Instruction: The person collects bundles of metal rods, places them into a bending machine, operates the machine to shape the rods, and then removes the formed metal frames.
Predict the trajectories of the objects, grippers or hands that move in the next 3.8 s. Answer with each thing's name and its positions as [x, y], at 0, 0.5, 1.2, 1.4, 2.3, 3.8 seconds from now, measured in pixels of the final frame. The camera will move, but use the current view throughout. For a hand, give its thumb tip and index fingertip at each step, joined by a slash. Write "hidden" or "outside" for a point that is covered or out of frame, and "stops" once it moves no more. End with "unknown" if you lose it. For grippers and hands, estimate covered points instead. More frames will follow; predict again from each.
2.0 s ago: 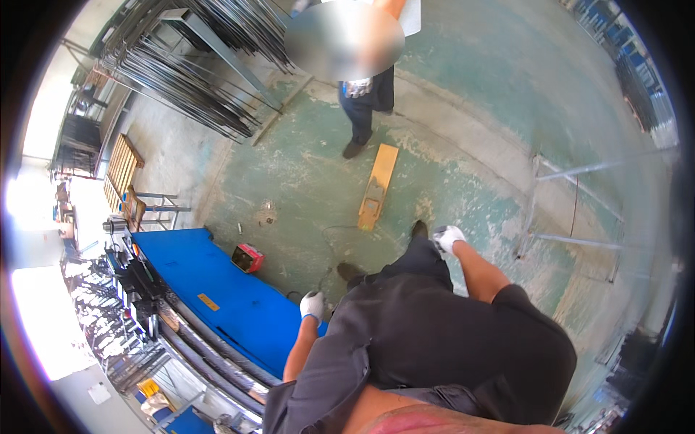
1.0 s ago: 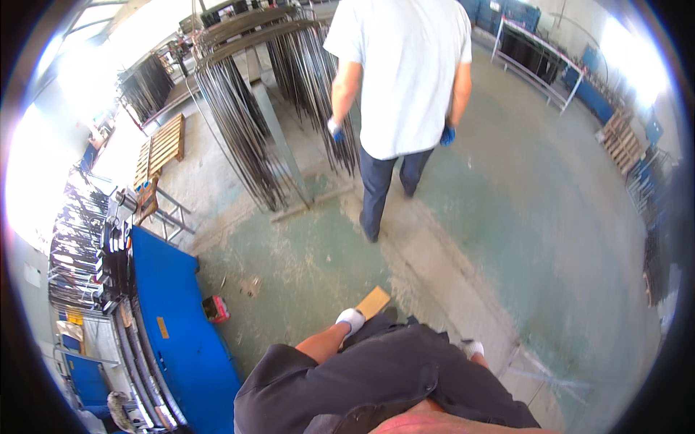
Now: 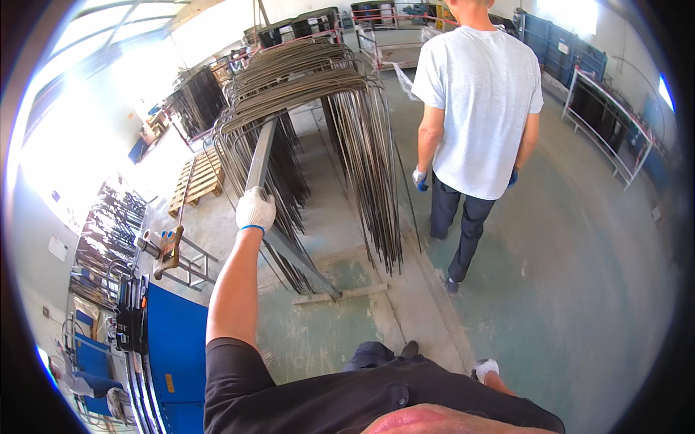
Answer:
left hand: [267, 197]/[259, 195] [267, 161]/[256, 159] [263, 149]/[257, 147] [263, 149]/[257, 147] [266, 148]/[258, 146] [367, 382]/[367, 385]
right hand: [469, 367]/[468, 369] [460, 309]/[457, 314] [420, 226]/[422, 227] [422, 238]/[424, 237] [439, 282]/[440, 287] [405, 260]/[402, 258]

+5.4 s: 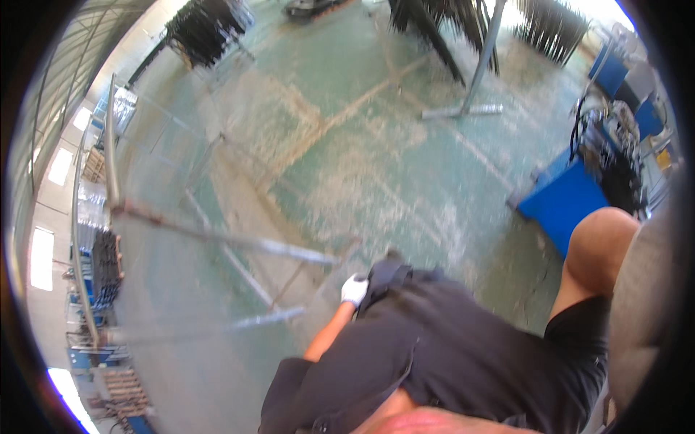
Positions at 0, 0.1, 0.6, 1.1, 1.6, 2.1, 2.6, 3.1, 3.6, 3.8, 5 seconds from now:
left hand: [365, 279]/[363, 278] [363, 252]/[360, 255] [334, 172]/[331, 175] [321, 129]/[320, 134] [301, 43]/[301, 45] [323, 31]/[323, 34] [322, 4]/[323, 5] outside/[330, 1] outside outside outside

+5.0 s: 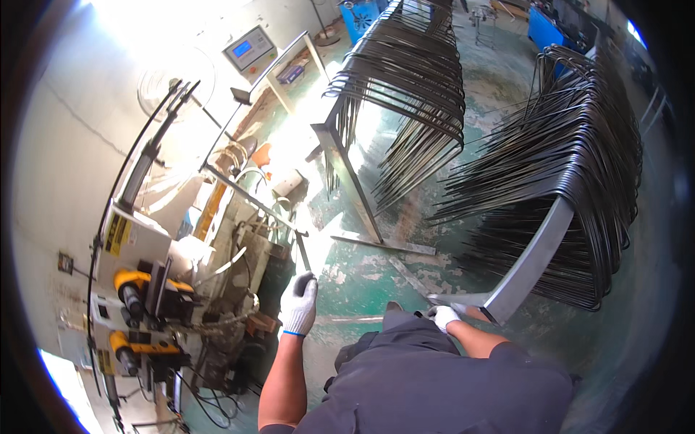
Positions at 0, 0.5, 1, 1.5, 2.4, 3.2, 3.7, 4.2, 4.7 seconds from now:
bunch of U-shaped bent metal frames: [400, 81] [400, 81] [397, 70] [396, 18] hidden hidden hidden hidden hidden
left hand: [312, 282]/[311, 276] [310, 132]/[306, 127] [324, 133]/[317, 129] [322, 124]/[318, 127] [267, 383]/[271, 383] unknown
right hand: [427, 320]/[428, 316] [365, 202]/[368, 184] [379, 77]/[377, 56] [362, 29]/[362, 16] [289, 154]/[298, 149] outside outside outside outside

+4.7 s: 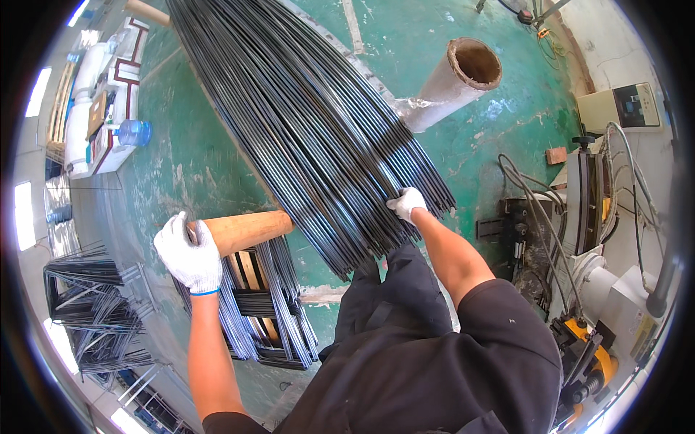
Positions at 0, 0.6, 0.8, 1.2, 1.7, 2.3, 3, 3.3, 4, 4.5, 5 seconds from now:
bundle of long dark metal rods: hidden [319, 99] [321, 97] [323, 100] [316, 110] [378, 252] [487, 383] [534, 387] [565, 385] stops
left hand: [196, 225]/[182, 216] [194, 226]/[181, 217] [193, 226]/[181, 217] [193, 226]/[181, 217] [246, 220]/[229, 213] [357, 223]/[374, 230] [535, 345]/[537, 349] [586, 370]/[586, 367] [632, 264]/[626, 270] [620, 258]/[617, 267] [614, 286]/[610, 291]
right hand: [390, 202]/[395, 198] [395, 199]/[404, 194] [396, 201]/[402, 196] [389, 215]/[391, 209] [388, 212]/[405, 218] [458, 418]/[463, 415] [478, 407]/[476, 409] [502, 404]/[507, 398] [552, 405]/[550, 400] [563, 392]/[559, 388] [567, 380]/[559, 376]

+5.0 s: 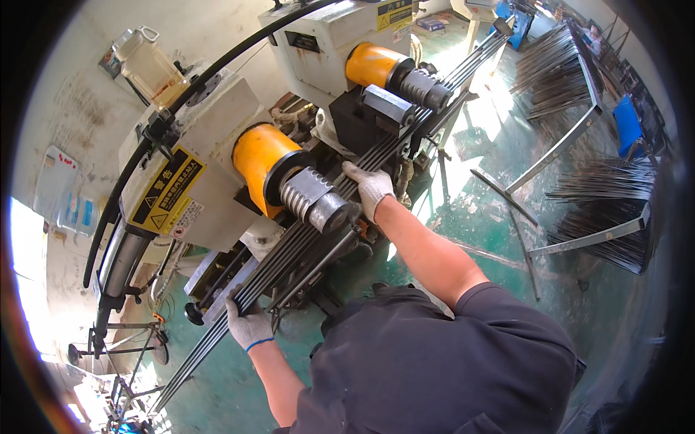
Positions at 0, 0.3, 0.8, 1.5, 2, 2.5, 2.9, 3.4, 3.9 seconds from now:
bundle of long dark metal rods: [366, 166] [366, 162] [359, 168] [358, 167] [317, 216] [310, 220] [306, 224] [369, 165] [369, 165]
left hand: [225, 301]/[232, 291] [216, 309]/[220, 299] [220, 310]/[224, 300] [212, 338]/[214, 332] [188, 385]/[187, 375] [169, 405]/[168, 396] [169, 399]/[169, 391] [181, 409]/[185, 397] [264, 343]/[272, 334]
right hand: [353, 163]/[363, 169] [360, 148]/[359, 151] [344, 173]/[343, 175] [380, 135]/[373, 138] [372, 121]/[361, 126] [439, 245]/[430, 250] [436, 260]/[428, 262] [387, 274]/[392, 276] [423, 233]/[428, 238]

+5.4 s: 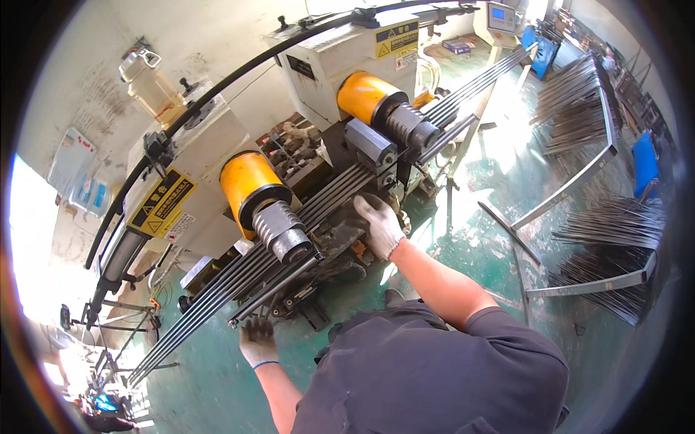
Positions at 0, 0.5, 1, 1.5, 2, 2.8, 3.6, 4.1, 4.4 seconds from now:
bundle of long dark metal rods: [350, 182] [352, 177] [349, 179] [366, 172] [352, 178] [350, 183] [349, 182] [357, 186] [361, 183]
left hand: [239, 327]/[248, 322] [176, 327]/[186, 312] [163, 326]/[170, 309] [59, 274]/[66, 259] [119, 112]/[122, 110] [112, 49]/[115, 45] [104, 51]/[111, 51] [105, 128]/[104, 118] [105, 143]/[108, 135]
right hand: [361, 201]/[356, 197] [336, 171]/[331, 170] [333, 176]/[327, 175] [332, 177]/[326, 177] [332, 178]/[325, 177] [334, 182]/[334, 174] [334, 181]/[334, 174] [338, 190]/[339, 182] [338, 192]/[339, 185]

